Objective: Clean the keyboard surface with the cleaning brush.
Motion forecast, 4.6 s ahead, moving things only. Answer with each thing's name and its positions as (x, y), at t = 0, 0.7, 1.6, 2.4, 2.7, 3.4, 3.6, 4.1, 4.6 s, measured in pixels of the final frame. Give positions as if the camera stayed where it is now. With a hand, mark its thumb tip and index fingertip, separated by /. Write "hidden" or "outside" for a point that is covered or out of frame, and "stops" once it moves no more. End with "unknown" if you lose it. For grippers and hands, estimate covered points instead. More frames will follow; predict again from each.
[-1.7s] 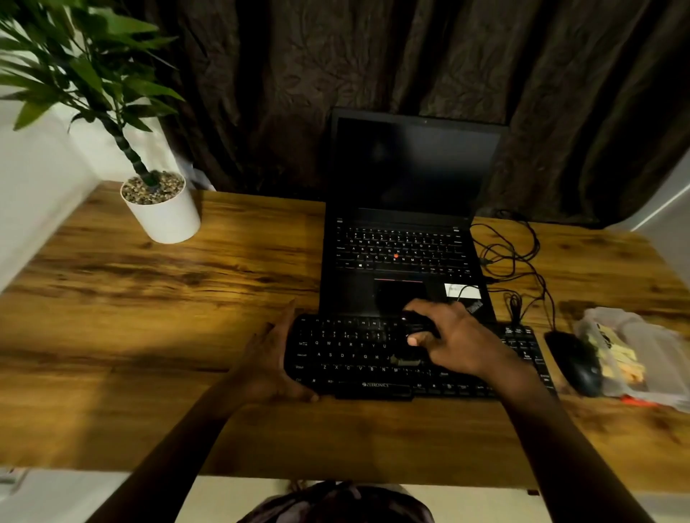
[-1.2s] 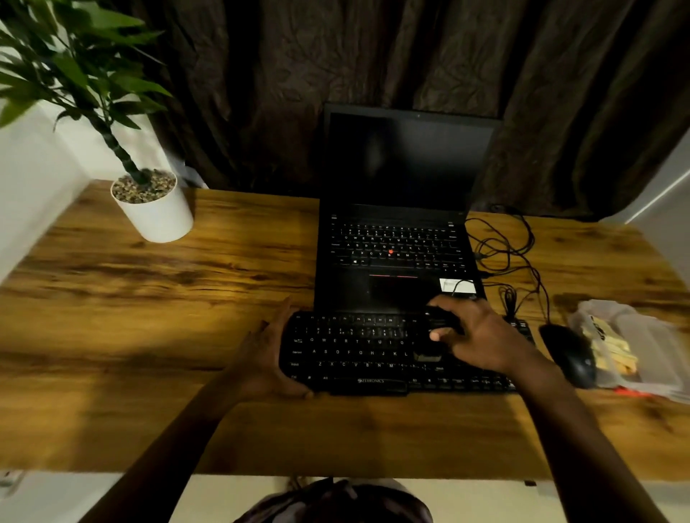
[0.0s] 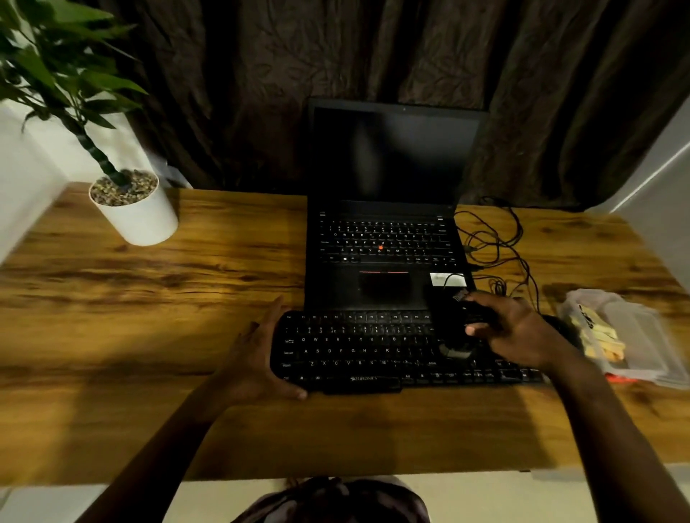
small black cleaning brush: (464, 329) (458, 339) (417, 341) (375, 342) (350, 342) (335, 342) (312, 345) (314, 343) (308, 351)
right hand: (471, 334)/(459, 303) (461, 340)/(451, 314) (408, 340)/(401, 310) (369, 342)/(358, 306) (342, 345)/(329, 311) (331, 346)/(319, 320) (308, 348)/(293, 319) (306, 346)/(294, 318) (303, 357)/(291, 325)

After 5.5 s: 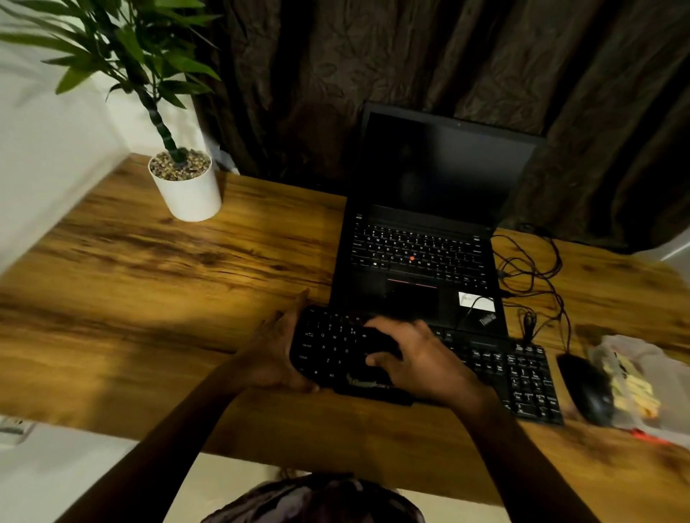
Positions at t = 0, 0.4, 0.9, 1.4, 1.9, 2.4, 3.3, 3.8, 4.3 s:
small black cleaning brush: (373, 357) (391, 362) (399, 363) (435, 368) (470, 375) (495, 379) (486, 376) (470, 372) (435, 365)
left hand: (319, 392)/(303, 287) (319, 394)/(308, 288) (332, 397)/(311, 290) (332, 402)/(313, 288) (332, 402)/(313, 288) (334, 405)/(316, 291) (331, 402)/(317, 291) (349, 404)/(325, 295) (350, 404)/(312, 293)
right hand: (369, 356)/(360, 322) (389, 362)/(381, 326) (396, 366)/(388, 334) (434, 368)/(423, 343) (466, 376)/(459, 338) (493, 380)/(483, 342) (480, 377)/(471, 338) (463, 373)/(457, 341) (426, 367)/(418, 336)

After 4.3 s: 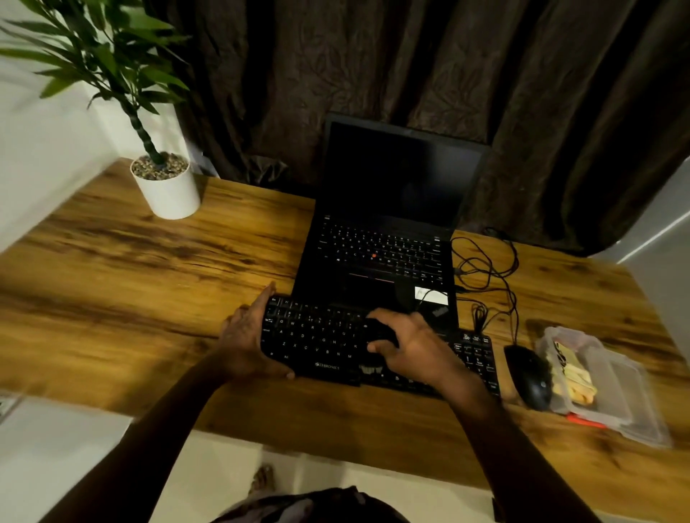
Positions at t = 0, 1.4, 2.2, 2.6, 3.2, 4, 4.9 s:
small black cleaning brush: (375, 344) (357, 331) (342, 310) (350, 317) (382, 307) (460, 314) (486, 318)
left hand: (297, 379)/(271, 281) (296, 378)/(269, 281) (296, 375)/(268, 282) (296, 374)/(268, 281) (313, 379)/(294, 300) (372, 384)/(360, 351) (372, 385)/(358, 350)
right hand: (367, 346)/(362, 319) (352, 328)/(344, 308) (340, 311)/(335, 288) (348, 314)/(346, 289) (378, 308)/(381, 282) (462, 317)/(460, 290) (485, 326)/(480, 302)

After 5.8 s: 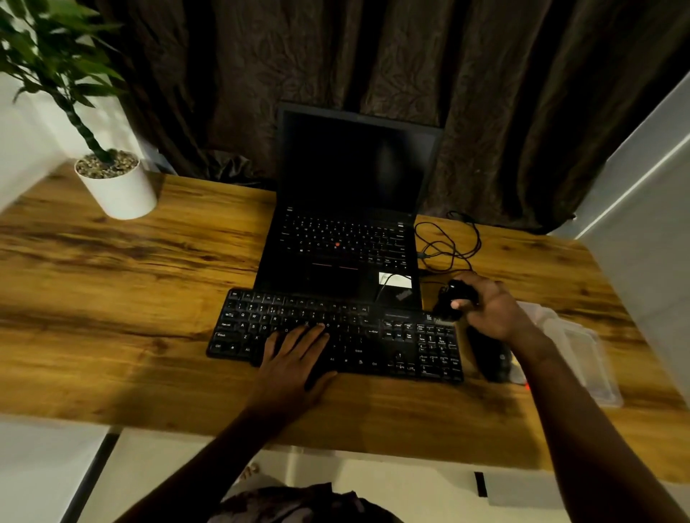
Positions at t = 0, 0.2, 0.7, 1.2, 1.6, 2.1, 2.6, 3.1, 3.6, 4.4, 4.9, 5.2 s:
small black cleaning brush: (454, 301) (423, 299) (455, 305) (468, 312) (436, 308) (430, 307) (438, 309) (429, 308) (430, 308) (418, 314) (459, 319) (442, 319)
right hand: (458, 311)/(450, 284) (424, 305)/(418, 283) (453, 315)/(446, 286) (475, 324)/(464, 295) (436, 318)/(430, 291) (434, 312)/(429, 287) (438, 314)/(431, 285) (432, 313)/(426, 288) (432, 311)/(427, 285) (418, 319)/(413, 292) (462, 326)/(454, 301) (445, 327)/(436, 301)

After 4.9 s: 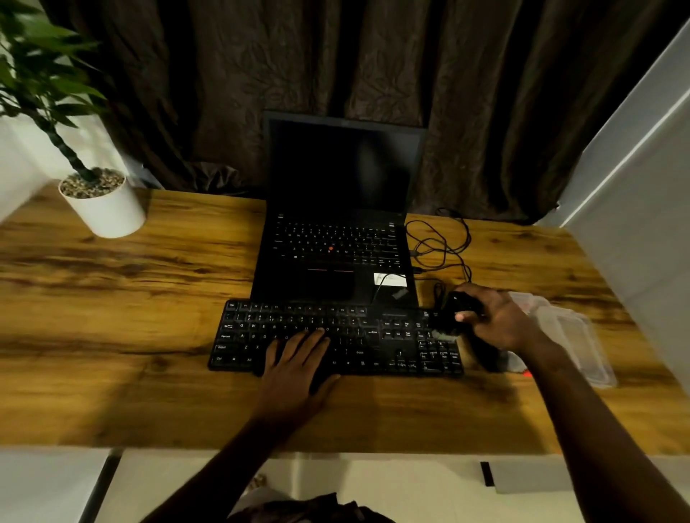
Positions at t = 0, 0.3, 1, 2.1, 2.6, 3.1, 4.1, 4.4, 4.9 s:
small black cleaning brush: (455, 314) (439, 315) (457, 320) (430, 326) (440, 328) (464, 333) (461, 334) (429, 335) (454, 335)
right hand: (458, 320)/(449, 296) (442, 323)/(431, 297) (462, 325)/(450, 303) (431, 327)/(426, 307) (442, 335)/(434, 311) (465, 338)/(457, 320) (462, 340)/(454, 320) (425, 341)/(418, 311) (455, 344)/(447, 317)

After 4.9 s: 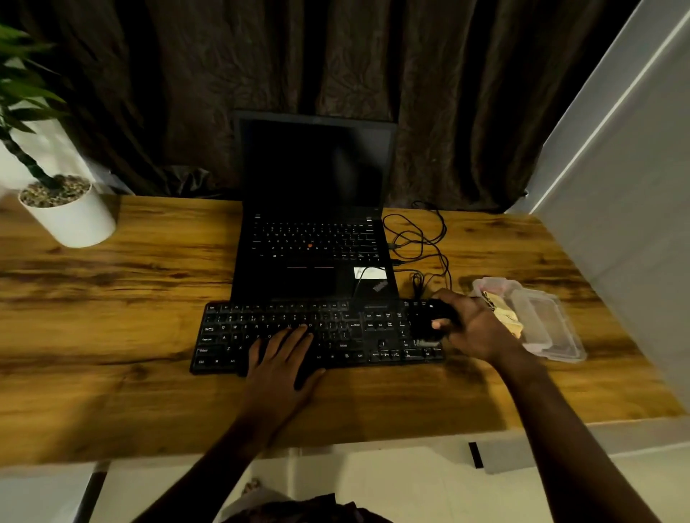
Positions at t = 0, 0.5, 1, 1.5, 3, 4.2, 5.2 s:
small black cleaning brush: (433, 321) (450, 322) (448, 325) (436, 331) (419, 332) (390, 324) (379, 316)
right hand: (434, 331)/(425, 305) (457, 329)/(445, 308) (448, 333)/(441, 310) (439, 338)/(430, 314) (422, 335)/(414, 300) (388, 328)/(380, 297) (380, 320)/(372, 295)

